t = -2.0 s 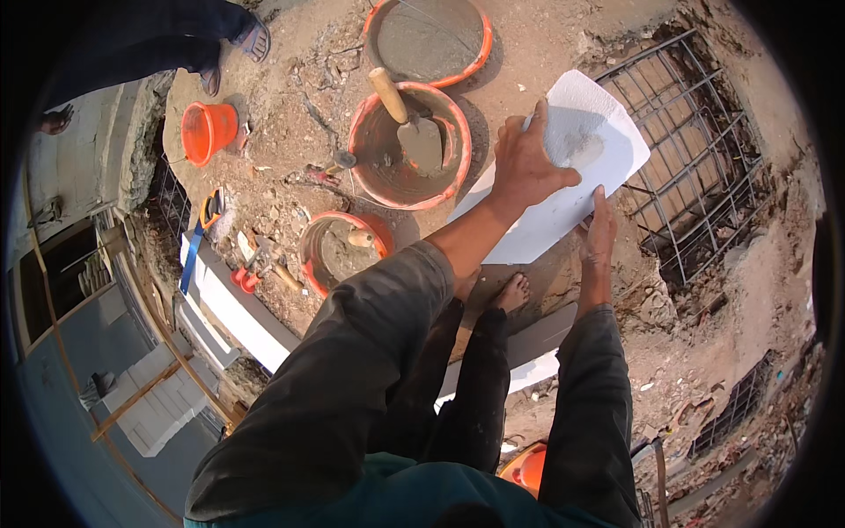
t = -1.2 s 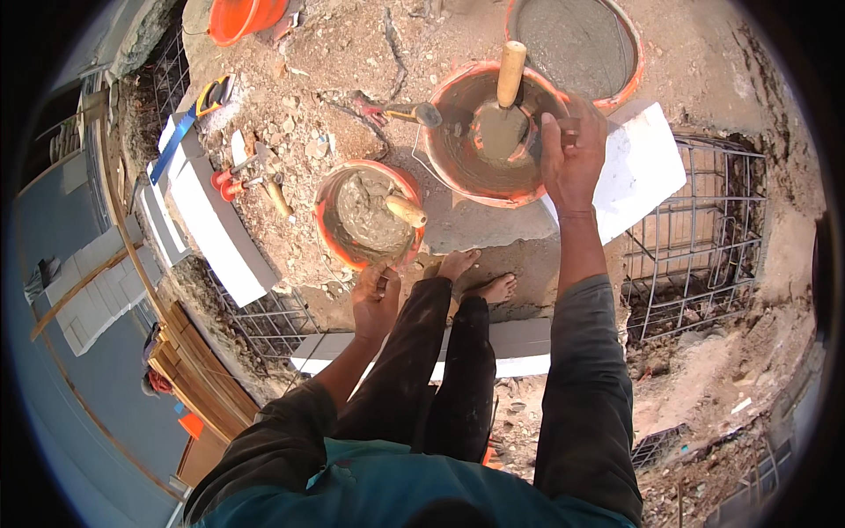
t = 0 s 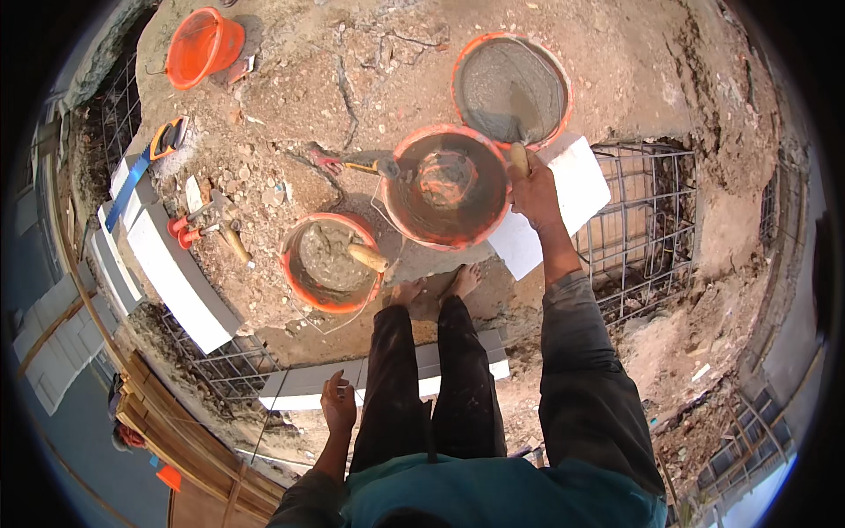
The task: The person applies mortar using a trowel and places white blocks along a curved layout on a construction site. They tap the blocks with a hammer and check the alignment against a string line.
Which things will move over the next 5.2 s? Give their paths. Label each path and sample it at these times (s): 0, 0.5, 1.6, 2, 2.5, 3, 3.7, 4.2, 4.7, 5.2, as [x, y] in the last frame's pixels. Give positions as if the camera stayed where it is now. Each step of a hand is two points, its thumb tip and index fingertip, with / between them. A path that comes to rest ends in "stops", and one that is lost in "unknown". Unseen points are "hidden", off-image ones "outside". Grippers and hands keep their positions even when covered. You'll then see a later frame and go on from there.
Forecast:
trowel with wooden handle: [522, 139] [494, 118] [518, 363] [540, 355] [510, 351] [526, 247] [516, 161] [575, 425] [547, 350] [515, 346]
left hand: [349, 386]/[342, 371] [347, 404]/[338, 387] [311, 343]/[319, 321] [330, 330]/[338, 308] [368, 352]/[374, 330] [346, 380]/[343, 362] [327, 390]/[323, 372] [323, 358]/[328, 338] [363, 354]/[369, 332] [397, 360]/[398, 341]
right hand: [507, 164]/[510, 154] [493, 126]/[485, 123] [501, 389]/[505, 374] [519, 355]/[529, 358] [486, 371]/[500, 362] [516, 299]/[534, 272] [517, 201]/[514, 181] [534, 443]/[550, 436] [532, 361]/[537, 359] [510, 356]/[508, 352]

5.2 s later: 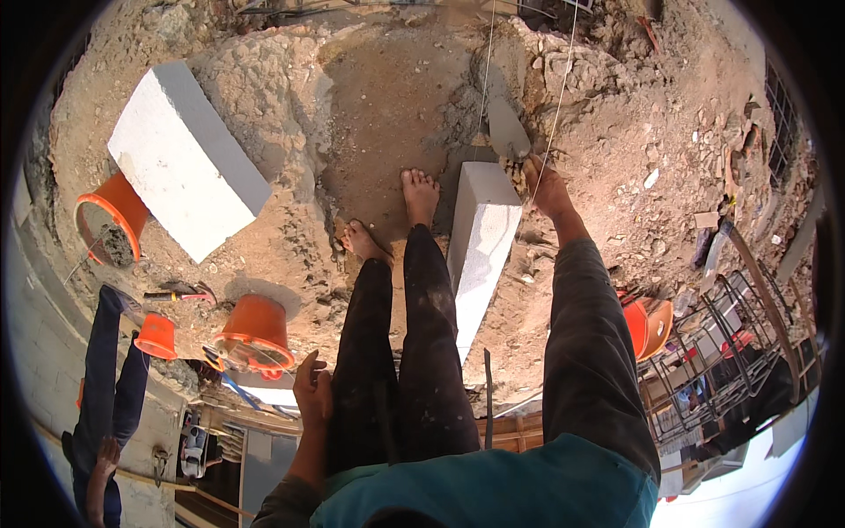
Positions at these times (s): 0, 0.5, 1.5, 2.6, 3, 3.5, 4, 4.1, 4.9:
white block: [188, 158] [188, 158] [188, 158] [188, 158] [193, 169] [169, 196] [188, 321] [239, 329] [358, 199]
trowel with wooden handle: [512, 143] [492, 136] [529, 116] [202, 307] [196, 284] stops
left hand: [323, 375]/[315, 357] [326, 374]/[316, 354] [331, 376]/[322, 357] [216, 296]/[224, 292] [199, 251]/[194, 251] [175, 242]/[195, 232] [194, 369]/[215, 309] [232, 367]/[260, 314] [331, 213]/[300, 181]
right hand: [521, 161]/[524, 153] [508, 160]/[509, 143] [559, 131]/[547, 123] [243, 281]/[247, 247] [228, 160]/[262, 131] [183, 190]/[217, 144] [271, 336]/[304, 276] [338, 336]/[357, 282] [428, 182]/[405, 184]

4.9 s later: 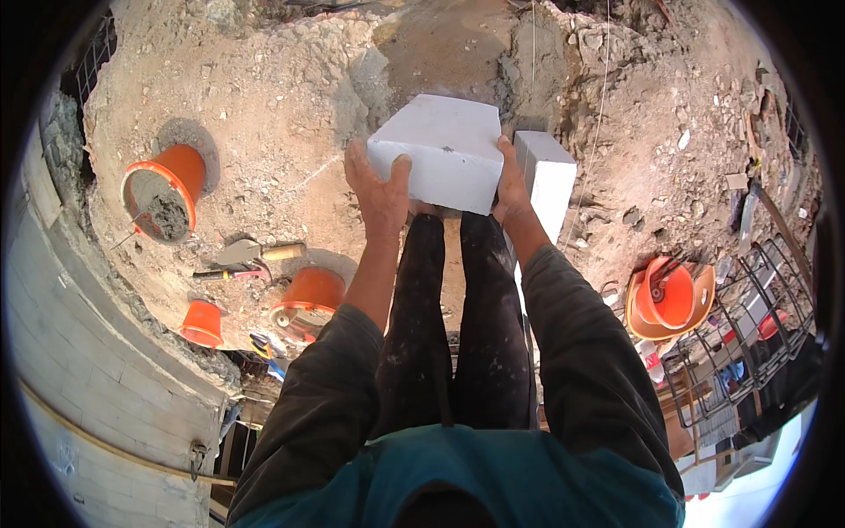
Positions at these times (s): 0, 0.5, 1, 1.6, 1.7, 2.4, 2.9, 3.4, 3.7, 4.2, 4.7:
white block: [438, 152] [405, 137] [401, 121] [402, 106] [411, 117] [258, 188] [247, 173] [247, 173] [247, 173] [247, 173] [246, 165]
trowel with wooden handle: [284, 319] [284, 319] [284, 319] [284, 319] [284, 319] [284, 319] [291, 312] [326, 313] [334, 331] [388, 278] [317, 110]
small orange mortar bucket: [310, 301] [310, 301] [310, 301] [310, 301] [310, 301] [310, 301] [347, 267] [337, 261] [351, 264] [319, 306] [319, 306]
left hand: [414, 162]/[377, 138] [424, 191]/[362, 111] [420, 127]/[354, 66] [374, 87]/[344, 78] [381, 106]/[344, 95] [300, 345]/[292, 347] [347, 319]/[348, 315] [347, 320]/[340, 315] [356, 324]/[350, 316] [271, 292]/[225, 291] [260, 189]/[202, 164]
right hand: [502, 138]/[476, 145] [451, 188]/[469, 123] [432, 172]/[464, 114] [432, 158]/[456, 96] [439, 170]/[459, 106] [271, 192]/[211, 191] [309, 304]/[296, 300] [355, 321]/[343, 303] [364, 341]/[360, 325] [419, 320]/[409, 297] [327, 157]/[327, 131]

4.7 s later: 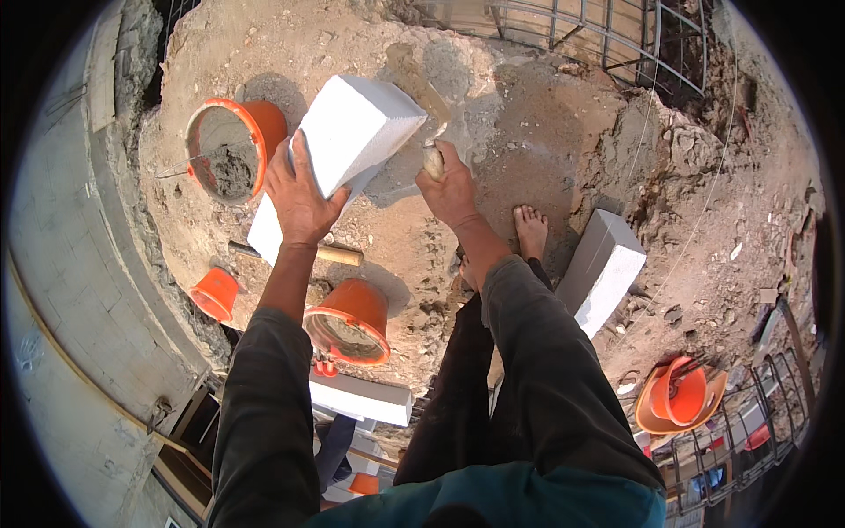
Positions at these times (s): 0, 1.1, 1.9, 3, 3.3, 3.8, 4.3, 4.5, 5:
white block: [337, 152] [339, 164] [337, 165] [338, 166] [340, 164] [295, 204] [339, 147] [332, 154] [334, 159]
trowel with wooden handle: [430, 125] [424, 126] [443, 112] [406, 139] [439, 128] [373, 368] [362, 349] [362, 349] hidden
left hand: [346, 183]/[297, 131] [347, 195]/[302, 139] [345, 196]/[300, 139] [350, 193]/[304, 137] [355, 188]/[311, 132] [354, 182]/[305, 124] [335, 200]/[284, 135] [320, 204]/[274, 141] [317, 213]/[282, 137]
right hand: [423, 175]/[432, 150] [438, 179]/[445, 156] [447, 178]/[455, 152] [415, 212]/[424, 178] [448, 201]/[458, 173] [390, 395]/[396, 380] [483, 357]/[492, 335] [549, 364]/[558, 347] [546, 384]/[550, 373]

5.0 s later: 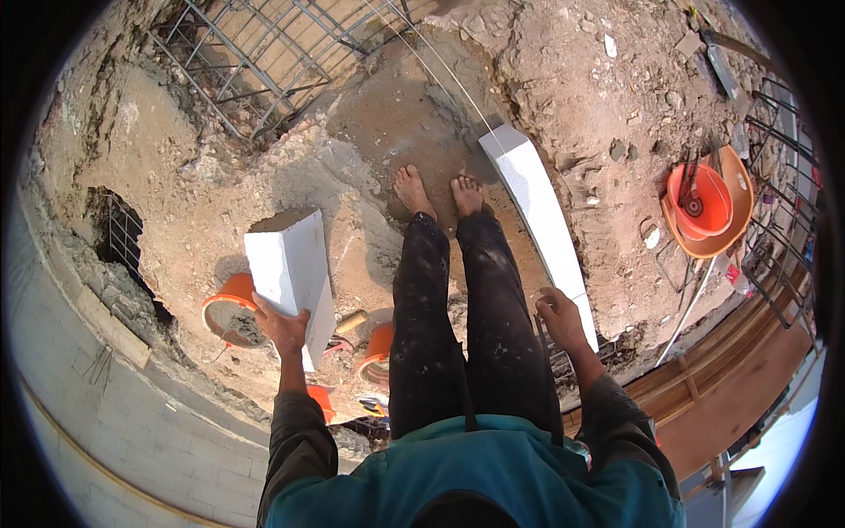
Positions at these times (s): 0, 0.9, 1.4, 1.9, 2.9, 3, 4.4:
white block: [291, 277] [505, 30] [465, 73] [453, 79] [468, 92] [463, 85] [472, 85]
left hand: [304, 314]/[251, 294] [455, 37]/[582, 21] [436, 69]/[506, 67] [431, 85]/[491, 77] [507, 25]/outside [472, 25]/outside [494, 146]/[483, 140]
right hand: [538, 304]/[541, 292] [494, 341]/[493, 333] [395, 354]/[396, 347] [409, 347]/[408, 342] [508, 136]/[513, 122] [507, 135]/[512, 121] [488, 72]/[497, 73]

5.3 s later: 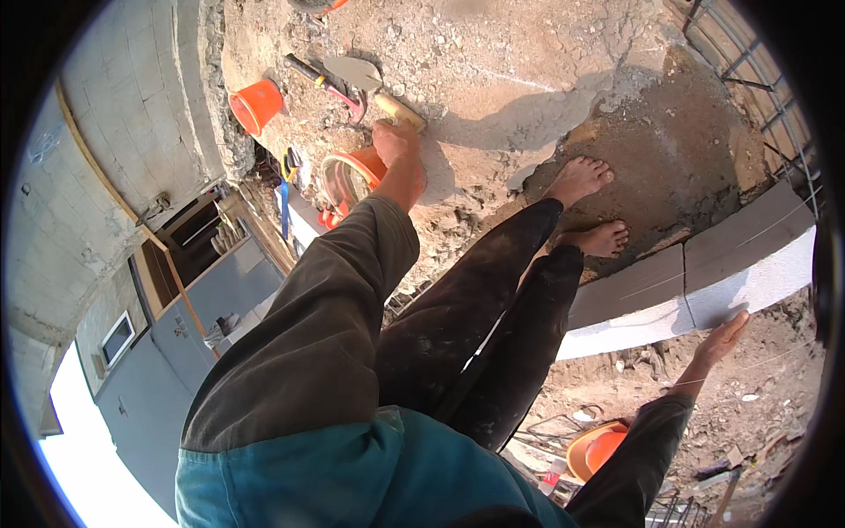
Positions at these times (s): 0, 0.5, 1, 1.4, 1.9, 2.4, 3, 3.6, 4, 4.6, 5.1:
white block: [749, 257] [755, 266] [755, 266] [755, 266] [734, 275] [739, 270] [756, 261] [764, 266] [763, 262] [762, 261] [757, 268]
red claw hammer: [327, 87] [315, 87] [314, 95] [579, 496] [678, 395] [693, 365] [781, 366] [799, 346] [810, 335] [796, 305] [762, 387]
left hand: [400, 120]/[388, 123] [333, 89]/[331, 103] [318, 158]/[323, 150] [559, 403]/[583, 410] [719, 271]/[750, 220] [715, 268]/[745, 216] [724, 263]/[751, 251] [729, 280]/[752, 264] [728, 268]/[750, 264] [729, 268]/[750, 258] [730, 257]/[754, 257]
right hand: [745, 312]/[747, 309] [704, 390]/[707, 391] [663, 475]/[688, 471] [546, 447]/[571, 440] [661, 359]/[652, 357] [653, 346]/[657, 348] [736, 334]/[740, 338] [758, 329]/[757, 332] [768, 319]/[766, 325] [757, 308]/[757, 315] [720, 354]/[720, 355]

